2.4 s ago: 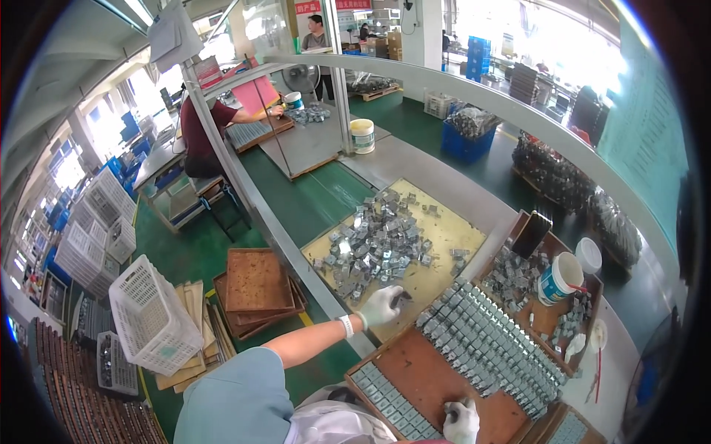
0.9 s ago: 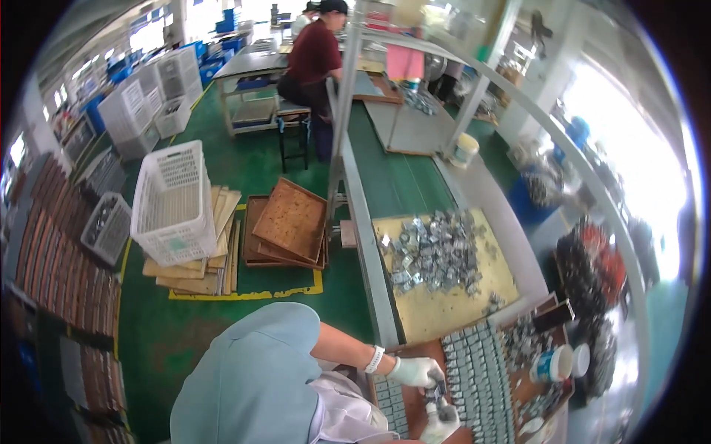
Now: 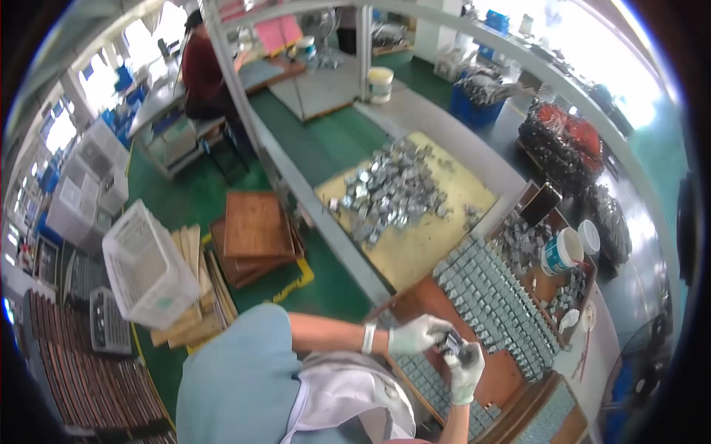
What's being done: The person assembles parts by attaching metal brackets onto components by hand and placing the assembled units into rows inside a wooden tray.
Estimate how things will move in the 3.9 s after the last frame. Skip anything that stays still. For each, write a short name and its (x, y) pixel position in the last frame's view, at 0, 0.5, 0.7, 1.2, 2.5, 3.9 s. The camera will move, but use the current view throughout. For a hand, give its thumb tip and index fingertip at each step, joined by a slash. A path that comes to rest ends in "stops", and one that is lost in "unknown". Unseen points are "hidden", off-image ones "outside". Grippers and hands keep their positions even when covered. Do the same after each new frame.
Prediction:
black hand tool: (451, 335) (461, 323) (444, 323) hidden (420, 231) (447, 310)
shiny metal bracket: (451, 345) (460, 337) (500, 361) hidden hidden hidden
grey block component: (462, 354) (463, 342) (502, 364) hidden hidden hidden
shiny metal bracket: hidden hidden hidden hidden (420, 223) (449, 323)
grey block component: hidden hidden hidden hidden (502, 386) (463, 331)
left hand: (442, 335)/(453, 334) (445, 335)/(464, 326) (429, 328)/(446, 325) (423, 223)/(426, 214) (420, 251)/(426, 240) (446, 318)/(455, 314)
right hand: (444, 353)/(457, 346) (454, 338)/(483, 329) (493, 359)/(516, 351) (495, 395)/(502, 387) (497, 383)/(503, 376) (457, 337)/(466, 322)

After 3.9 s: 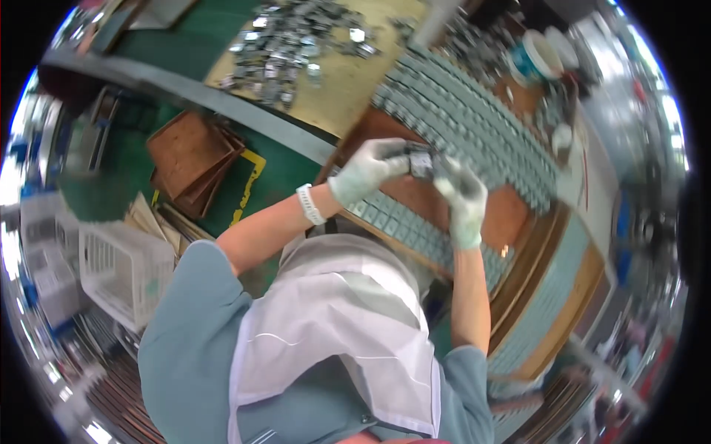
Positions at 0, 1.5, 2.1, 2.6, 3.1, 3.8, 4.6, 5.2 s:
black hand tool: (412, 149) (421, 182) (433, 162) hidden hidden hidden hidden (357, 60)
shiny metal bracket: (421, 164) (424, 198) (501, 191) hidden hidden hidden hidden hidden
grey block component: (442, 171) (440, 205) (503, 197) hidden hidden hidden hidden hidden
left hand: (415, 160)/(425, 152) (411, 187)/(423, 183) (421, 172)/(432, 163) (163, 52)/(125, 51) (155, 65)/(121, 63) (123, 27)/(82, 30) (303, 35)/(303, 15) (341, 75)/(369, 64)
right hand: (437, 179)/(443, 158) (419, 211)/(440, 200) (494, 196)/(515, 179) (633, 257)/(639, 200) unknown

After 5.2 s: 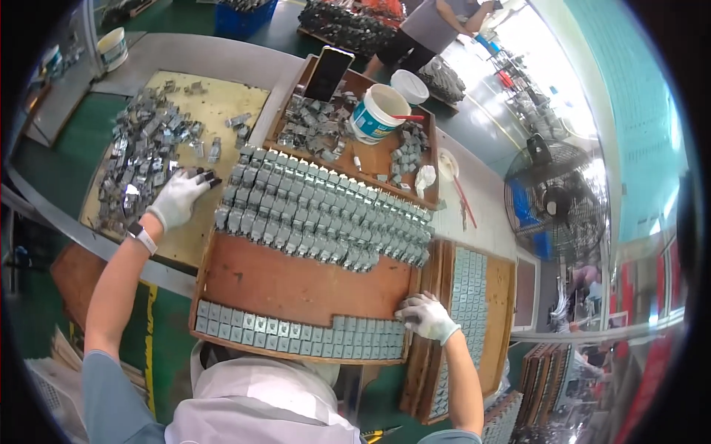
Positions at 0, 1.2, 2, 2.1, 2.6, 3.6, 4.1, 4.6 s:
black hand tool: (203, 178) (277, 281) (286, 298) (292, 299) (300, 274) (184, 184) (178, 221) (181, 219)
shiny metal bracket: hidden (283, 296) (292, 313) (297, 313) (384, 278) hidden hidden hidden
grey block component: (407, 317) (300, 291) (312, 312) (317, 314) (390, 285) hidden hidden hidden
grey block component: hidden hidden hidden hidden (338, 323) (340, 314) (329, 305) (325, 301)
left hand: (192, 198)/(215, 179) (274, 297)/(284, 279) (274, 308)/(284, 303) (281, 313)/(292, 307) (286, 298)/(301, 275) (184, 210)/(183, 188) (172, 234)/(169, 212) (188, 249)/(185, 220)
right hand: (404, 321)/(402, 317) (299, 302)/(299, 280) (291, 330)/(304, 295) (293, 330)/(308, 296) (368, 284)/(391, 263) (336, 321)/(330, 310) (324, 312)/(317, 303) (309, 307)/(310, 291)

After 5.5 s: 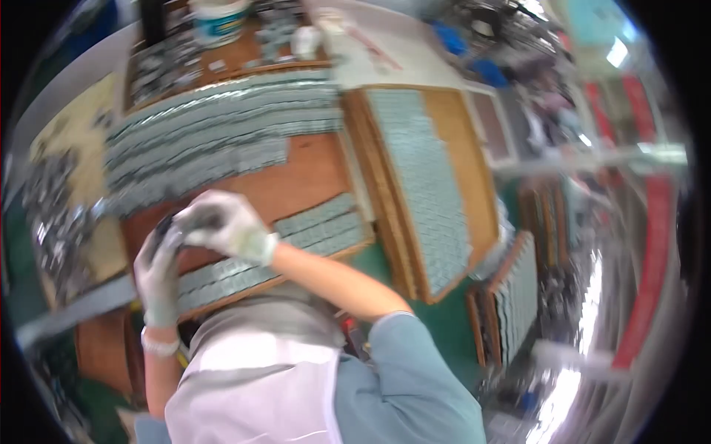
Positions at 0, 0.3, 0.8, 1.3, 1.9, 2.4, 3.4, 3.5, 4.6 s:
black hand tool: (164, 226) (184, 224) (195, 237) (207, 207) (96, 211) (119, 216) (185, 230) (188, 229) (211, 198)
shiny metal bracket: (176, 232) (194, 235) (207, 247) (256, 185) hidden hidden hidden hidden hidden
grey block component: (194, 221) (191, 232) (203, 247) (252, 197) hidden hidden hidden hidden hidden
shiny metal bracket: (94, 217) (94, 217) (94, 217) (94, 217) hidden hidden (164, 253) (166, 252) (258, 181)
grey block component: hidden hidden hidden hidden hidden (265, 213) (209, 225) (210, 226) (297, 175)
left hand: (166, 240)/(168, 219) (184, 241)/(185, 223) (192, 251)/(196, 239) (204, 234)/(201, 204) (103, 221)/(96, 198) (81, 233)/(73, 223) (187, 244)/(193, 226) (188, 243)/(193, 227) (216, 223)/(213, 191)
right hand: (188, 239)/(180, 222) (208, 234)/(206, 222) (211, 261)/(212, 225) (247, 202)/(261, 165) (300, 195)/(295, 170) (268, 223)/(258, 219) (210, 235)/(203, 217) (210, 235)/(204, 219) (271, 185)/(287, 152)

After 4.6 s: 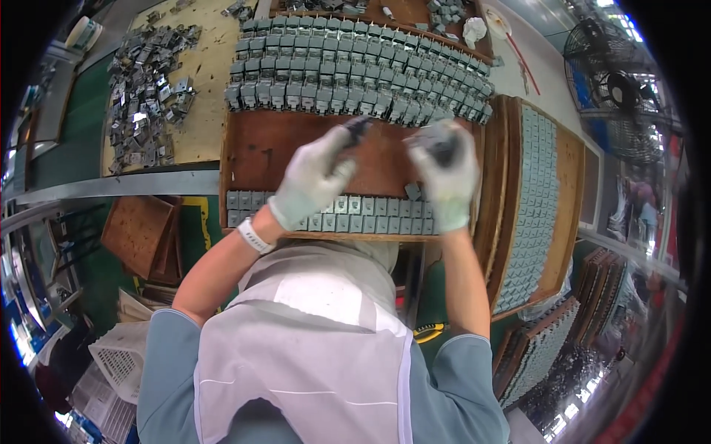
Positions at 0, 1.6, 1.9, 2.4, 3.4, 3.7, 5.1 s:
black hand tool: (355, 130) hidden (301, 126) (319, 149) (352, 136) (350, 144) (217, 76)
shiny metal bracket: hidden hidden (310, 139) (328, 162) (445, 144) (462, 127) hidden
grey block component: hidden (378, 156) (384, 150) (349, 158) (453, 152) (465, 134) hidden
left hand: (349, 156)/(360, 124) (186, 97)/(188, 75) (284, 139)/(304, 117) (312, 163)/(323, 152) (338, 164)/(350, 139) (326, 159)/(341, 145) (232, 83)/(226, 73)
right hand: (416, 147)/(442, 125) (380, 172)/(372, 166) (381, 165)/(376, 141) (344, 172)/(348, 162) (432, 152)/(456, 130) (457, 141)/(478, 112) (427, 167)/(425, 150)

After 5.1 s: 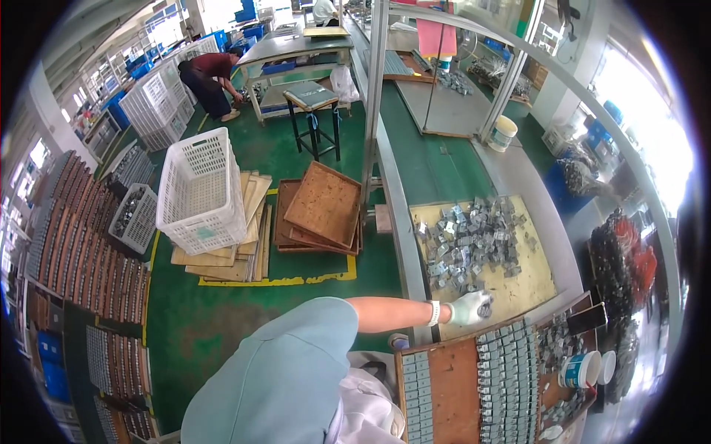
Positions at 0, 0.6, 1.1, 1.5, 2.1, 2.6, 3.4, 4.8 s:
black hand tool: (487, 300) (478, 384) (462, 409) (469, 404) (466, 404) (467, 408) (458, 407) (481, 402)
shiny metal bracket: (484, 311) (473, 390) (462, 418) (465, 414) (462, 414) (461, 418) (449, 416) (475, 413)
grey block component: hidden (479, 437) (468, 429) (469, 426) (465, 426) (465, 430) (453, 427) (471, 419)
left hand: (483, 314)/(489, 305) (464, 398)/(483, 386) (451, 421)/(466, 415) (462, 409)/(472, 408) (456, 404)/(469, 405) (457, 409)/(468, 410) (450, 406)/(456, 408) (468, 406)/(478, 407)
right hand: outside (468, 432)/(474, 430) (463, 424)/(474, 416) (467, 422)/(475, 416) (457, 420)/(467, 416) (457, 424)/(466, 422) (446, 421)/(454, 420) (463, 413)/(481, 412)

